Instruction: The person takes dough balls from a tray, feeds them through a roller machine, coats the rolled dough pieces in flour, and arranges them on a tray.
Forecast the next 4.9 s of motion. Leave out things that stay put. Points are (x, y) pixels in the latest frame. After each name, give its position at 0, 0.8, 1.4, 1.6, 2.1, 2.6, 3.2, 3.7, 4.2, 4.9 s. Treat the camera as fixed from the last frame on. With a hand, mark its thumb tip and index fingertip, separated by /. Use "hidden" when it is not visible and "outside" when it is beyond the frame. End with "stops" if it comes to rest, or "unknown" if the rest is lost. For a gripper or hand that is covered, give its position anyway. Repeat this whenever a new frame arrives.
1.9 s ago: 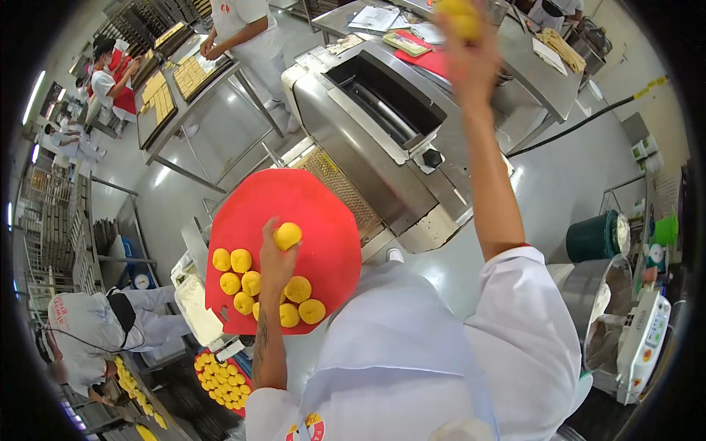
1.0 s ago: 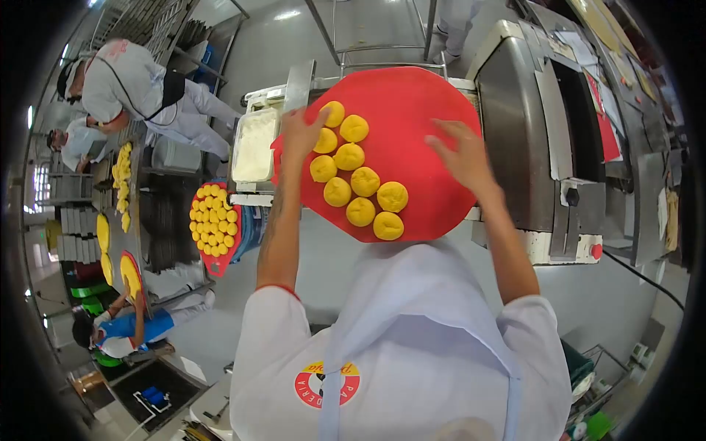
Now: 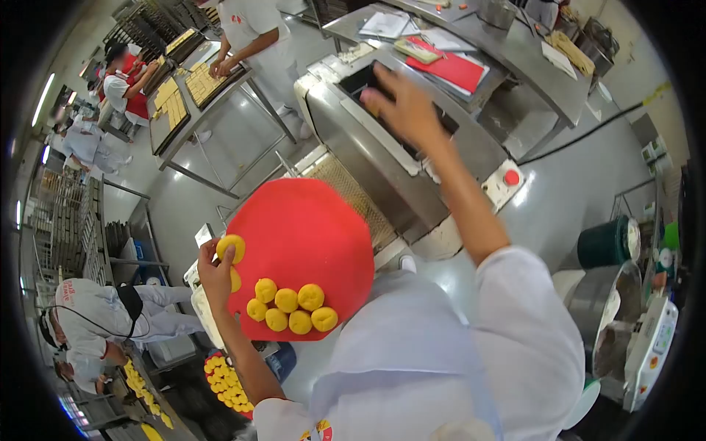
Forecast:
yellow dough ball: (231, 248) (405, 134) hidden hidden hidden hidden hidden hidden hidden hidden
yellow dough ball: (232, 280) (350, 164) hidden hidden hidden hidden hidden hidden hidden hidden
yellow dough ball: (265, 290) (265, 290) (265, 290) (265, 290) (265, 290) (265, 290) (265, 290) (266, 293) (413, 92) (371, 105)
yellow dough ball: (311, 297) (311, 297) (311, 297) (304, 296) (362, 158) (374, 109) hidden hidden hidden hidden
yellow dough ball: (300, 322) (300, 322) (300, 322) (300, 322) (300, 322) (300, 322) (300, 322) (290, 332) (247, 307) (398, 125)
yellow dough ball: (324, 319) (324, 319) (324, 319) (324, 319) (334, 319) (332, 240) (395, 145) hidden hidden hidden
left hand: (233, 248)/(223, 240) (296, 177)/(327, 146) (272, 322)/(256, 315) (307, 323)/(283, 310) (334, 331)/(332, 311) (352, 248)/(318, 215) (307, 329)/(290, 307) (290, 336)/(282, 332) (232, 306)/(237, 291) (325, 258)/(283, 218)
right hand: (366, 96)/(381, 70) (342, 179)/(339, 143) (306, 258)/(306, 243) (301, 302)/(294, 283) (371, 144)/(357, 141) (355, 199)/(350, 167) (397, 114)/(400, 104) (271, 302)/(257, 282) (423, 88)/(412, 75) (382, 127)/(386, 98)

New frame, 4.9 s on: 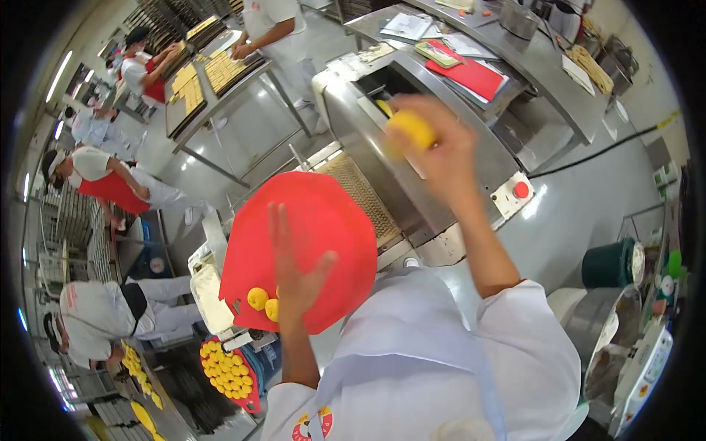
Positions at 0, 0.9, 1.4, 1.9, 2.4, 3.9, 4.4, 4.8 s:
yellow dough ball: (257, 298) (247, 321) (280, 317) (306, 243) (428, 141) hidden hidden hidden
yellow dough ball: hidden (292, 298) (580, 124) (390, 98) hidden hidden hidden hidden
yellow dough ball: (274, 310) (274, 310) (288, 297) (311, 277) (339, 242) hidden hidden hidden
left hand: (329, 254)/(291, 212) (235, 311)/(234, 302) (287, 320)/(273, 309) (308, 248)/(296, 231) (328, 224)/(332, 209) (226, 386)/(224, 375) (214, 382)/(215, 377) (201, 333)/(204, 332)
right hand: (394, 130)/(401, 102) (291, 306)/(286, 293) (597, 136)/(614, 106) (364, 200)/(363, 160) (413, 163)/(424, 143) (247, 341)/(247, 335) (197, 342)/(199, 340) (191, 328)/(194, 326)

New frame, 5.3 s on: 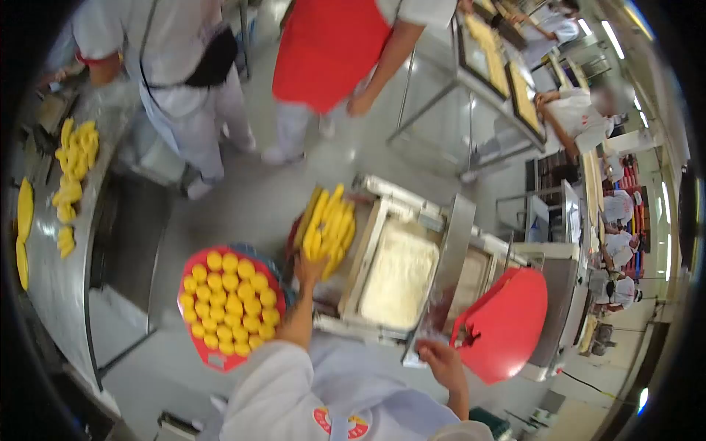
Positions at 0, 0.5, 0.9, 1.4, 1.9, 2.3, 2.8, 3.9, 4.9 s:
bunch of rolled yellow dough pieces: (324, 237) (328, 247) (327, 240) (328, 243) (350, 293) (447, 341) (443, 326) (406, 308) (382, 305)
left hand: (329, 257)/(300, 246) (326, 256)/(307, 254) (336, 262)/(316, 257) (331, 254)/(328, 246) (343, 306)/(345, 285) (443, 358)/(444, 331) (451, 332)/(440, 314) (411, 321)/(408, 307) (381, 307)/(370, 302)
right hand: (421, 353)/(420, 345) (407, 342)/(405, 332) (402, 345)/(398, 329) (399, 354)/(397, 344) (413, 329)/(402, 310) (470, 322)/(450, 310) (459, 339)/(441, 321) (438, 336)/(425, 327) (441, 334)/(447, 324)

